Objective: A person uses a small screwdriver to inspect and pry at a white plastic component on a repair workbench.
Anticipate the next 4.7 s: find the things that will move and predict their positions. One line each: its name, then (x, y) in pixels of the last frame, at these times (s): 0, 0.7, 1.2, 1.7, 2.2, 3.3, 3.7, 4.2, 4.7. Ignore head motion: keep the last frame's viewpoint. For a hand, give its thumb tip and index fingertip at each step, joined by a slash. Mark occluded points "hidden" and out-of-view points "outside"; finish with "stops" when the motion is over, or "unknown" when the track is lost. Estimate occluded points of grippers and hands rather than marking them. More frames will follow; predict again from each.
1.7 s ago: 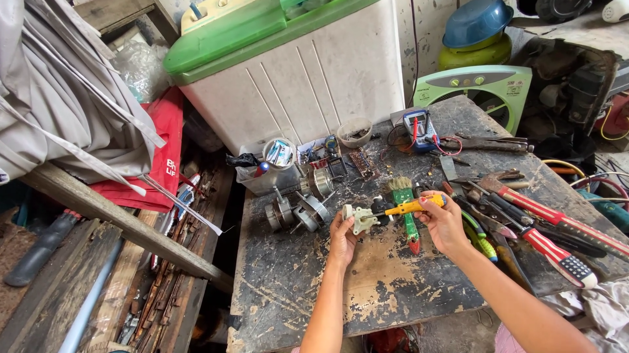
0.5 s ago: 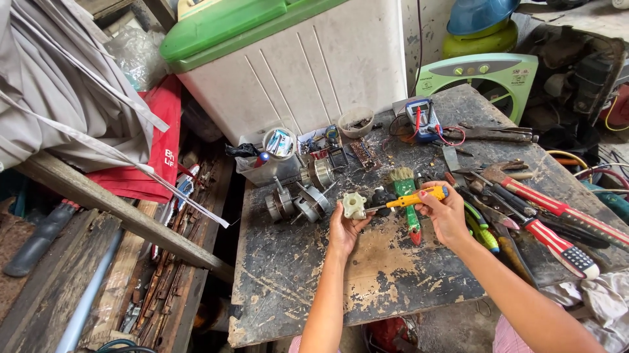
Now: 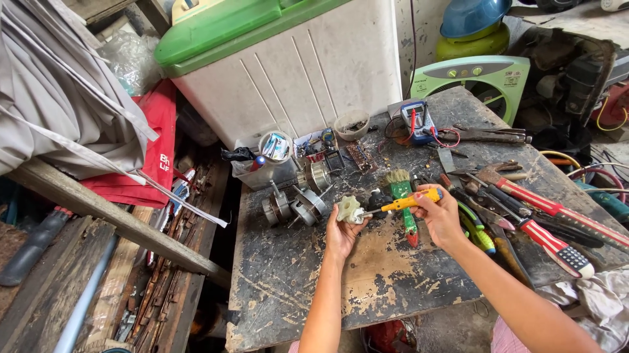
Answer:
left hand: (335, 204)/(352, 206) (339, 209)/(350, 206) (339, 208)/(353, 206) (341, 210)/(350, 205) (337, 208)/(347, 201) (342, 208)/(352, 211) (343, 208)/(354, 209) (348, 210)/(352, 204) (332, 207)/(360, 216)
right hand: (416, 194)/(418, 188) (422, 191)/(424, 185) (421, 191)/(424, 185) (420, 191)/(422, 185) (416, 194)/(419, 186) (411, 196)/(415, 187) (406, 203)/(411, 192) (413, 194)/(417, 193) (424, 183)/(426, 179)

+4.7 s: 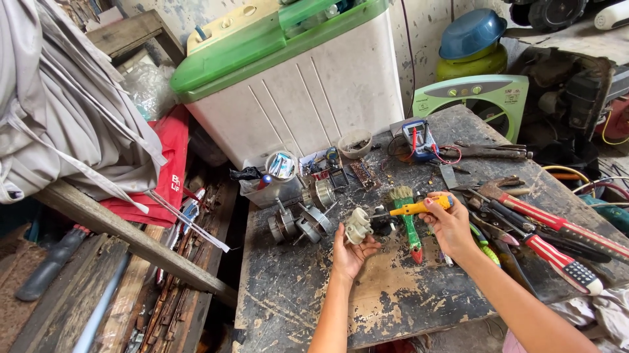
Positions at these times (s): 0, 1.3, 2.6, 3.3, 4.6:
left hand: (337, 224)/(365, 233) (343, 229)/(353, 224) stops

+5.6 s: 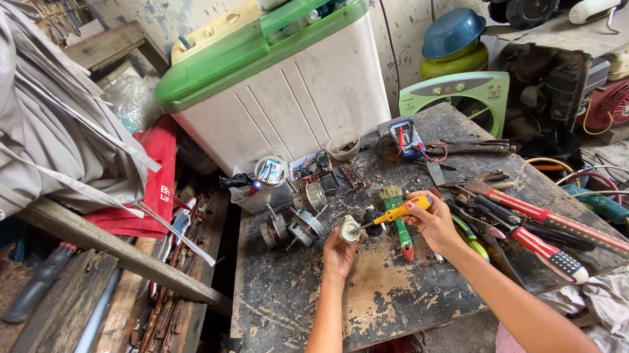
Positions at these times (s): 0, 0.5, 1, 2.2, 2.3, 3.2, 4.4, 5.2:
yellow-handled screwdriver: (398, 212) (399, 212) (389, 226) (392, 222) (390, 222) (394, 244) (397, 249) (396, 241)
left hand: (338, 230)/(346, 227) (335, 231)/(339, 228) (335, 231)/(340, 227) (336, 230)/(338, 225) (345, 227)/(341, 222) (347, 234)/(340, 239) (346, 240)/(332, 232) (348, 246)/(336, 236)
right hand: (409, 205)/(410, 197) (413, 203)/(411, 197) (393, 226)/(397, 211) (397, 218)/(401, 208) (395, 222)/(399, 210) (395, 249)/(391, 240) (401, 255)/(398, 246) (401, 248)/(399, 238)

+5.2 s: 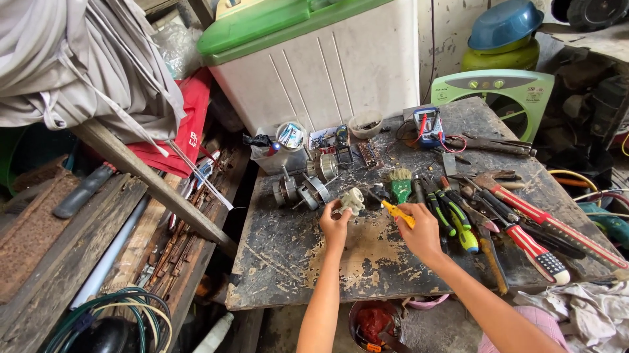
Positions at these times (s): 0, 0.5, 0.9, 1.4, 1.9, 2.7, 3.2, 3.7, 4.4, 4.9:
white plastic component: (351, 202) (365, 212) (363, 214) (363, 209) stops
yellow-handled screwdriver: (394, 211) (390, 238) stops
left hand: (350, 210)/(341, 199) (363, 218)/(355, 203) (364, 222)/(360, 210) (368, 216)/(360, 207) (372, 219)/(362, 209) (372, 218)/(360, 207) stops
right hand: (398, 218)/(398, 209) (375, 220)/(371, 198) (372, 210)/(368, 203) (370, 215)/(375, 201) (376, 213)/(375, 199) (374, 213)/(375, 198) (373, 209)/(378, 196) (371, 214)/(377, 196) (372, 212)/(376, 202) (374, 217)/(378, 202)

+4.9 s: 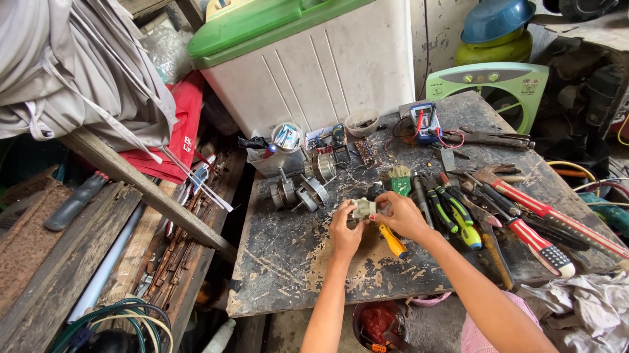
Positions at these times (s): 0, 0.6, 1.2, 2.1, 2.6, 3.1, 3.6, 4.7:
left hand: (371, 219)/(356, 208) (372, 219)/(357, 209) (366, 218)/(361, 210) (348, 211)/(339, 200) (351, 214)/(335, 199) stops

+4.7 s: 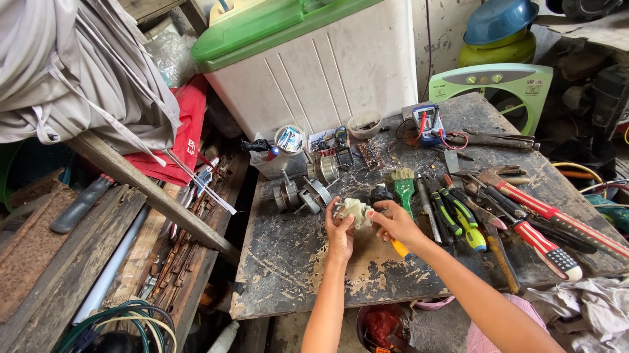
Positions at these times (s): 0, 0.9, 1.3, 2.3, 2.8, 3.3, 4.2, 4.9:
right hand: (369, 213)/(376, 206) (366, 221)/(375, 203) (368, 218)/(374, 204) (367, 222)/(374, 207) (370, 217)/(373, 210) (370, 218)/(371, 212) (367, 227)/(372, 207) (367, 212)/(369, 215)

